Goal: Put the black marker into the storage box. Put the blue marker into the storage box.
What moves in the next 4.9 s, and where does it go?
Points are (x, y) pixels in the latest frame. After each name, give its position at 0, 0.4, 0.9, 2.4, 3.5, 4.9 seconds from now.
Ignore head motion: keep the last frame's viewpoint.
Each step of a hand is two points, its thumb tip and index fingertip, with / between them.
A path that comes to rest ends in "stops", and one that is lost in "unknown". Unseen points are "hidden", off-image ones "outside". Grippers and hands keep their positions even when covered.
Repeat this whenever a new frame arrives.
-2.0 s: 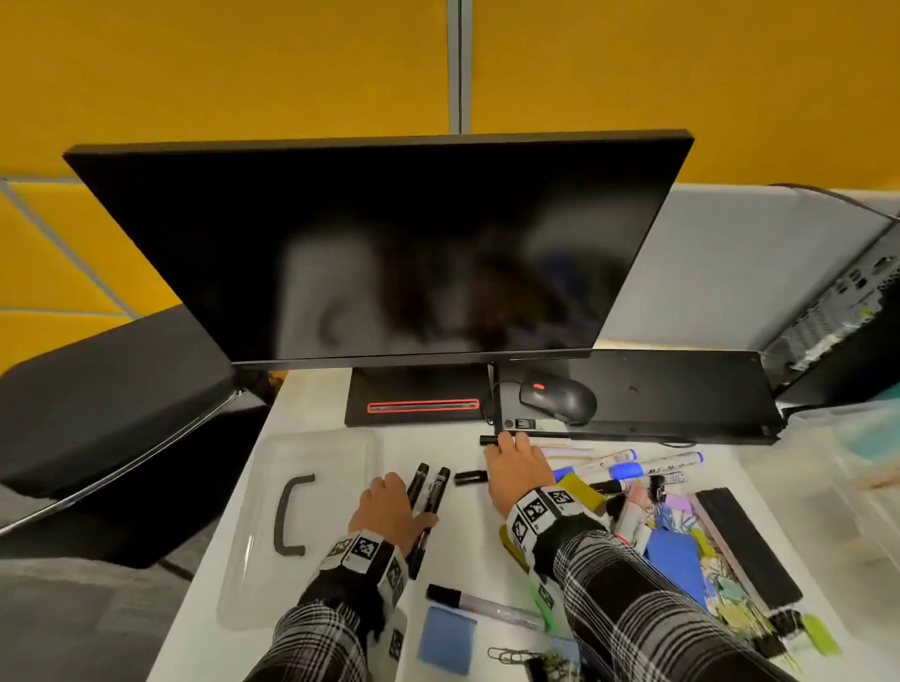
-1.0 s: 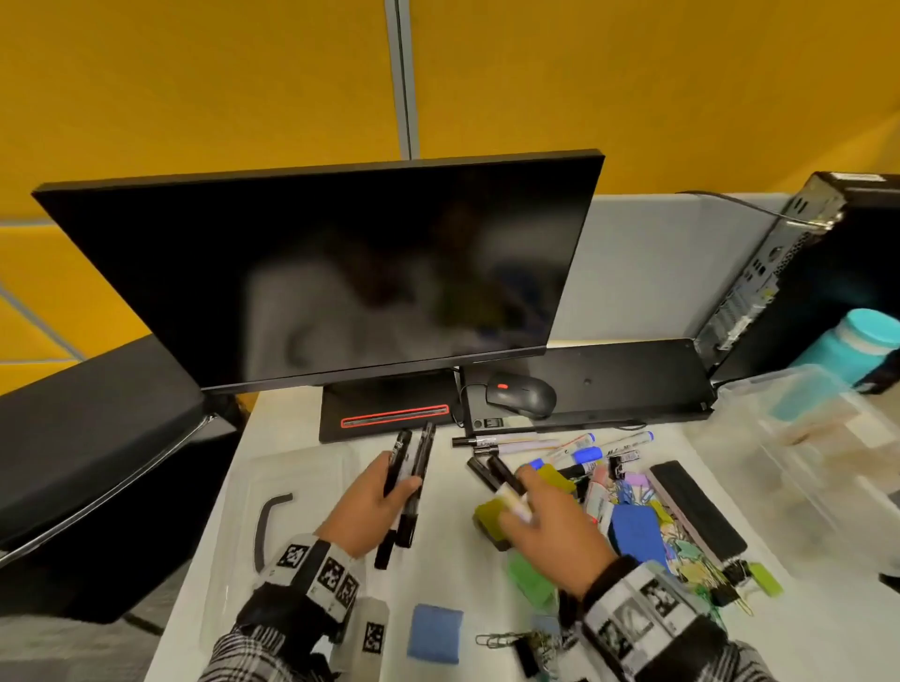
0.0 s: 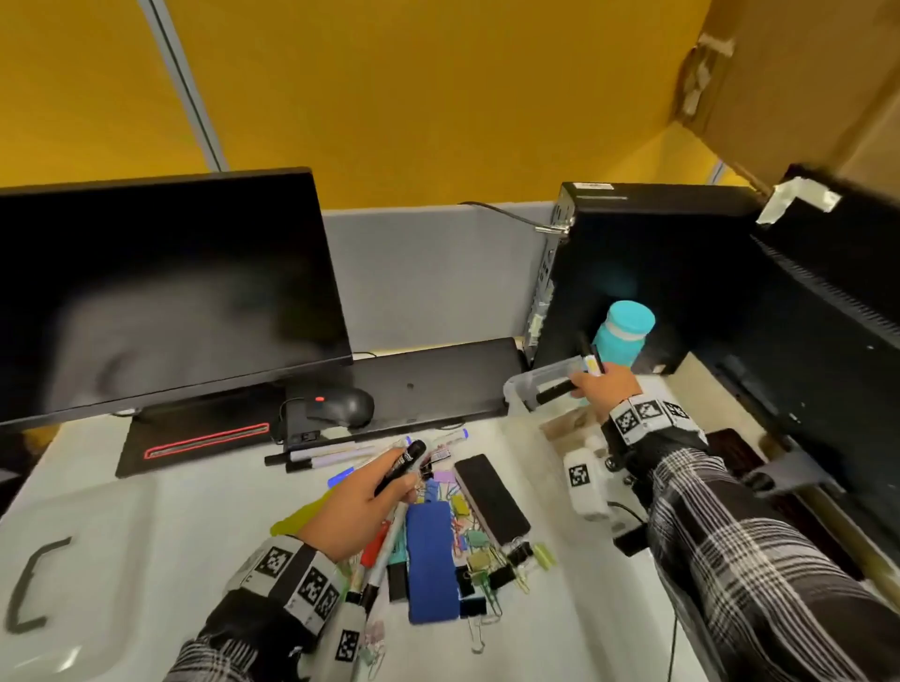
white markers with blue caps: (422, 447) (422, 447) (422, 447) (422, 447) (416, 459) (553, 400)
bunch of slim pale markers: (333, 454) (333, 454) (333, 454) (333, 454) (333, 460) (379, 434)
left hand: (415, 468)/(429, 450) (402, 478)/(410, 454) (413, 492)/(418, 461) (395, 409)/(405, 401) (317, 471)/(321, 449) (371, 444)/(363, 430)
right hand: (570, 372)/(578, 379) (576, 364)/(588, 364) (565, 387)/(546, 375) (605, 423)/(615, 379) (405, 479)/(405, 447) (551, 412)/(538, 395)

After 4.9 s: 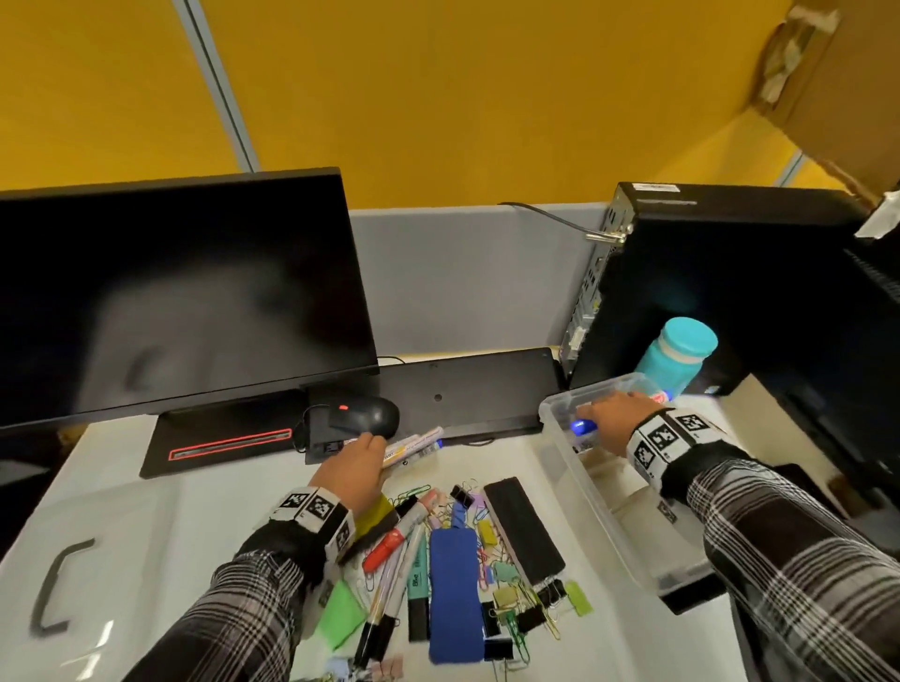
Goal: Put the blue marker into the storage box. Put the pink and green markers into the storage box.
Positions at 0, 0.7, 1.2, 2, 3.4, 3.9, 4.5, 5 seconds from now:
bunch of slim pale markers: (404, 450) (451, 458) (589, 414) (635, 415) (590, 435) stops
pink marker: (398, 533) (398, 533) (398, 533) (398, 533) (395, 502) (320, 500) (383, 562) (358, 534)
green and white markers with black caps: (413, 579) (413, 579) hidden hidden (395, 603) (385, 591) (423, 587) (410, 577)
left hand: (394, 461)/(386, 445) (436, 471)/(429, 454) (565, 428)/(548, 417) (636, 429)/(620, 398) (393, 515)/(382, 508) (319, 510)/(313, 508) (390, 577)/(391, 545) (371, 551)/(356, 562)
right hand: (592, 438)/(576, 416) (598, 435)/(572, 400) (654, 461)/(679, 417) (646, 468)/(679, 418) (427, 634)/(411, 615) (406, 583)/(385, 569) (443, 622)/(422, 609) (436, 596)/(405, 575)

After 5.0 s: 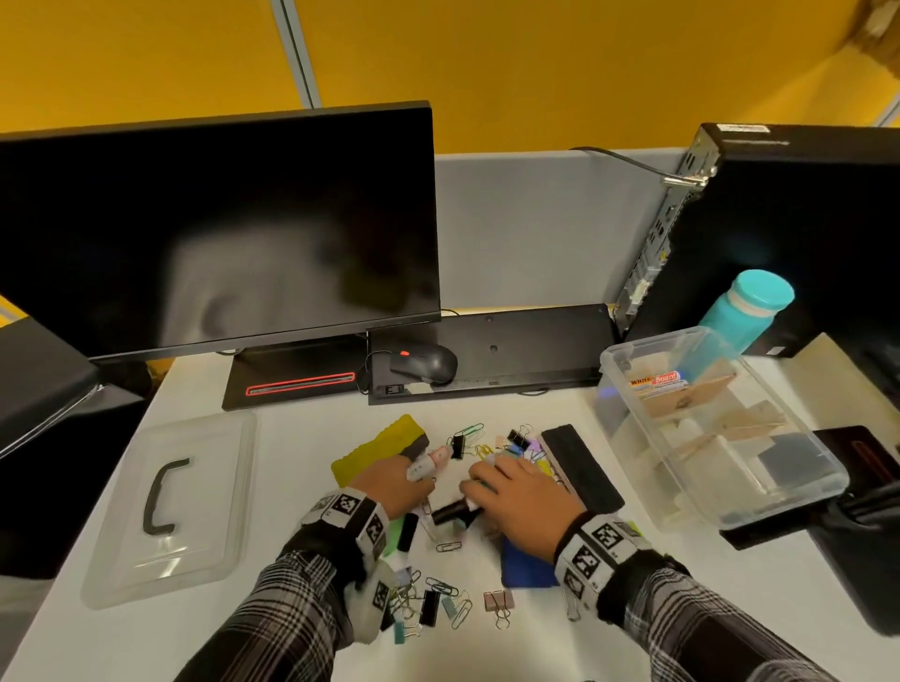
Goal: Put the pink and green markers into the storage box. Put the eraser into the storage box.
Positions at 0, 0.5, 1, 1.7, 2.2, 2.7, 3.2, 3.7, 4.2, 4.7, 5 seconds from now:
pink marker: (422, 467) (451, 436) (457, 438) (511, 407) (705, 369) hidden hidden hidden hidden hidden hidden
green and white markers with black caps: (474, 505) (666, 351) (661, 358) (662, 378) stops
yellow eraser: (378, 451) (378, 451) (378, 451) (378, 451) (378, 451) (378, 451) (397, 440) (399, 449) (404, 445) (418, 449) (415, 440)
black and pale pink eraser: (581, 470) (581, 470) (581, 470) (581, 470) (581, 470) (581, 470) (564, 454) (587, 447) (573, 469) (454, 515) (444, 539)
left hand: (437, 480)/(422, 490) (458, 446)/(453, 451) (460, 451)/(457, 447) (501, 422)/(502, 411) (675, 375)/(671, 359) (625, 355)/(621, 349) (407, 446)/(389, 419) (407, 478)/(393, 432) (408, 442)/(417, 443) (418, 450)/(436, 446) (418, 437)/(430, 437)
right hand: (499, 522)/(470, 501) (665, 367)/(660, 342) (672, 376)/(660, 358) (740, 423)/(749, 380) (724, 429)/(770, 399) (729, 431)/(766, 399) (568, 456)/(566, 433) (568, 470)/(601, 423) (559, 488)/(572, 453) (448, 533)/(438, 482) (449, 558)/(432, 502)

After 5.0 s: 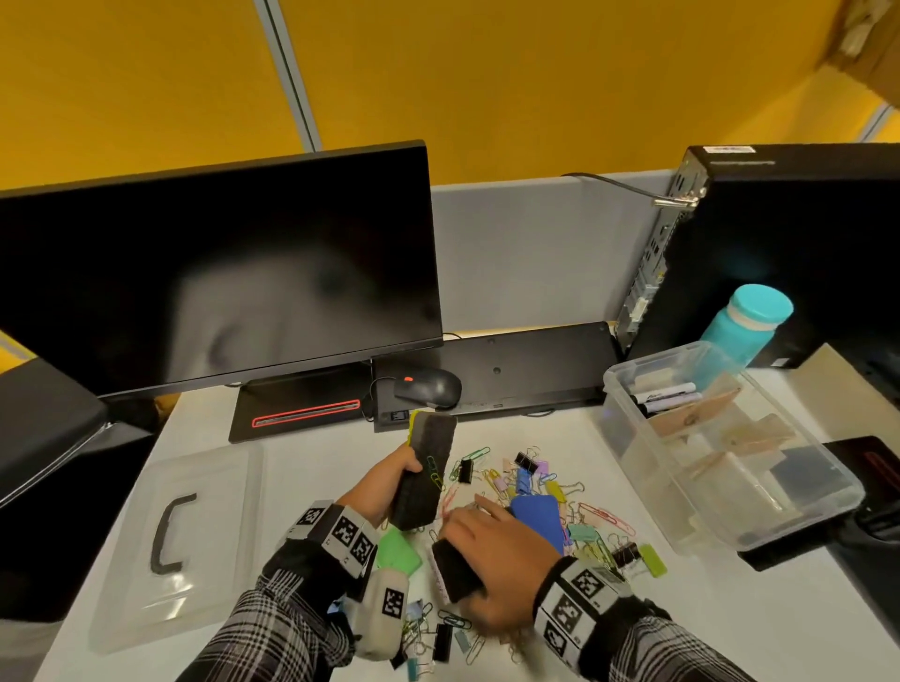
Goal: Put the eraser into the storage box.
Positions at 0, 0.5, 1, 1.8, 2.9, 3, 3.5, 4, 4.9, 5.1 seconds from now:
yellow eraser: (422, 468) (420, 466) (416, 475) (610, 511) (461, 527) (451, 532) (446, 548) (468, 532) (502, 468) (539, 441)
black and pale pink eraser: (454, 568) (456, 564) (538, 482) (631, 505) (487, 525) (479, 530) (474, 548) (497, 525) (519, 465) (547, 435)
blue eraser: (539, 525) (539, 525) (539, 525) (547, 557) (450, 467) (447, 466) (444, 467) (437, 467) (481, 460) (520, 442)
left hand: (425, 465)/(437, 464) (417, 459)/(433, 462) (436, 461)/(436, 451) (526, 559)/(571, 536) (460, 496)/(470, 473) (451, 493)/(465, 470) (444, 487)/(457, 474) (430, 476)/(439, 460) (514, 502)/(487, 426) (521, 475)/(511, 401)
right hand: (460, 589)/(441, 531) (456, 589)/(445, 522) (514, 489)/(530, 442) (592, 468)/(618, 448) (466, 571)/(462, 489) (460, 577)/(459, 495) (461, 583)/(452, 505) (479, 565)/(485, 503) (498, 433)/(481, 433) (526, 433)/(534, 415)

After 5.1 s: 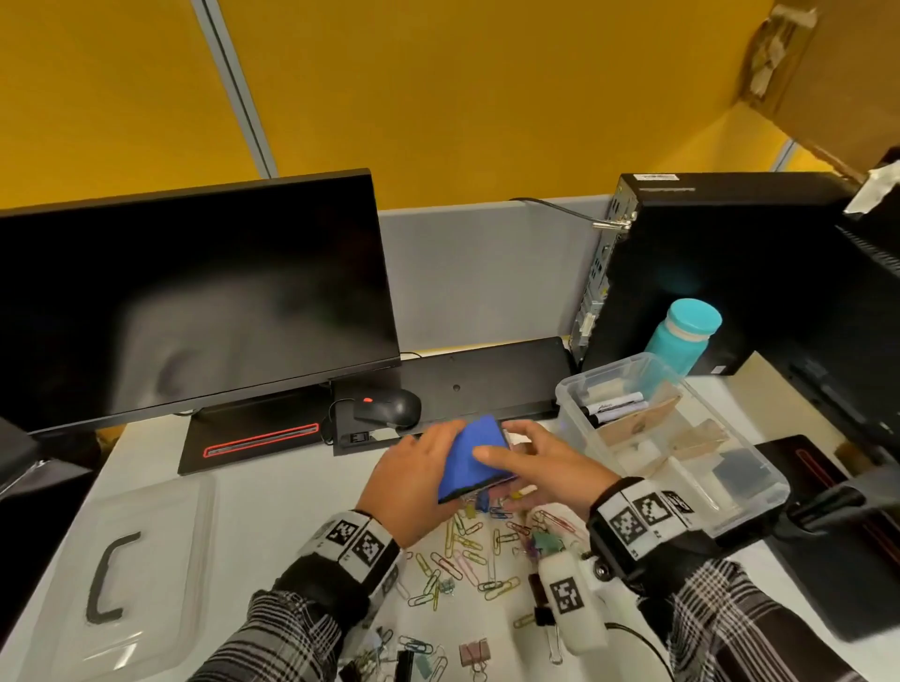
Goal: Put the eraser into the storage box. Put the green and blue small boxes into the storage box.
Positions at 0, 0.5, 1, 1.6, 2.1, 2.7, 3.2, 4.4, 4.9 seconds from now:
yellow eraser: (491, 456) (576, 385) (669, 418) (648, 435) hidden hidden hidden hidden hidden
black and pale pink eraser: (503, 450) (575, 372) (664, 397) (647, 421) (647, 446) (643, 450) hidden (629, 446) (629, 446)
blue eraser: (472, 458) (577, 416) (676, 433) (655, 450) hidden hidden hidden hidden hidden
small green box: (361, 581) (361, 581) (361, 581) (361, 581) (361, 581) (361, 581) (361, 581) (229, 531) (333, 490)
small blue box: (268, 646) (268, 646) (268, 646) (268, 646) (268, 646) (268, 646) hidden (263, 646) (505, 418)
left hand: (476, 491)/(465, 418) (555, 397)/(510, 372) (663, 453)/(634, 396) (653, 456)/(623, 407) (642, 457)/(618, 469) (644, 454)/(624, 451) (428, 474)/(428, 449) (241, 530)/(239, 517) (352, 487)/(340, 479)
right hand: (477, 449)/(487, 430) (606, 421)/(607, 367) (693, 425)/(676, 368) (669, 434)/(664, 395) (657, 437)/(657, 437) (651, 439)/(643, 437) (606, 411)/(608, 425) (281, 674)/(246, 645) (491, 444)/(508, 382)

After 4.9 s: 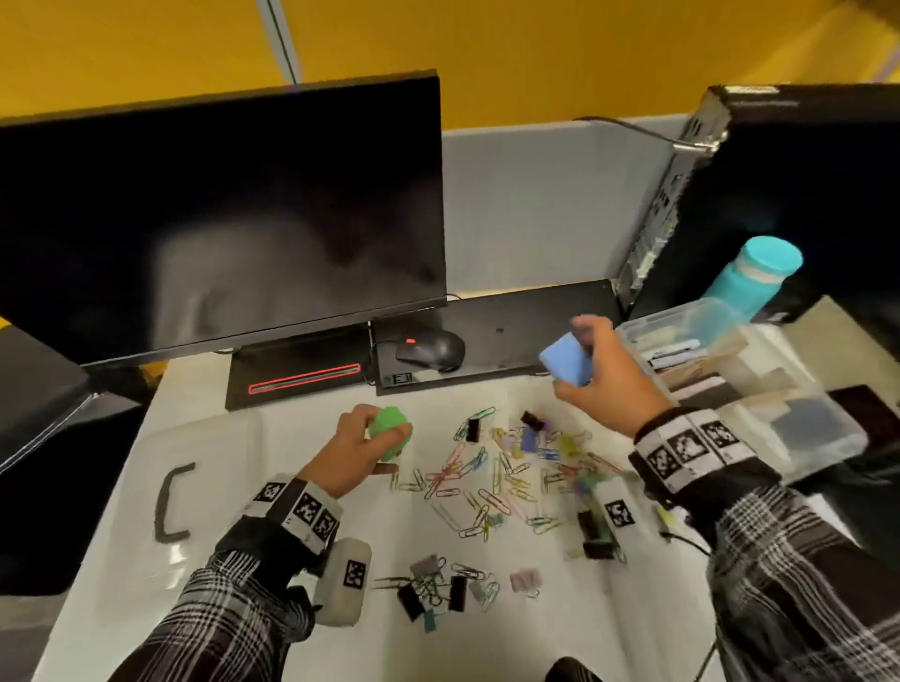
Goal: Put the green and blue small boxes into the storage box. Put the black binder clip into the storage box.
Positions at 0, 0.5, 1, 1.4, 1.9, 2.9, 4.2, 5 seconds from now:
small green box: (390, 427) (504, 430) (526, 431) (544, 426) (576, 389) (728, 385) stops
small blue box: (567, 360) (714, 386) (692, 393) (683, 397) stops
black binder clip: (472, 430) (472, 430) (472, 430) (472, 430) (472, 430) (472, 430) hidden (499, 424)
left hand: (407, 425)/(392, 417) (519, 434)/(498, 422) (538, 434)/(517, 425) (557, 431)/(539, 423) (590, 403)/(565, 371) (710, 428)/(675, 362) (549, 427)/(556, 409) (501, 414)/(500, 414)
right hand: (553, 386)/(571, 323) (713, 401)/(693, 375) (689, 371)/(704, 390) (688, 372)/(693, 358) (700, 361)/(699, 366) (733, 378)/(732, 359) (651, 503)/(627, 474) (645, 504)/(645, 495)

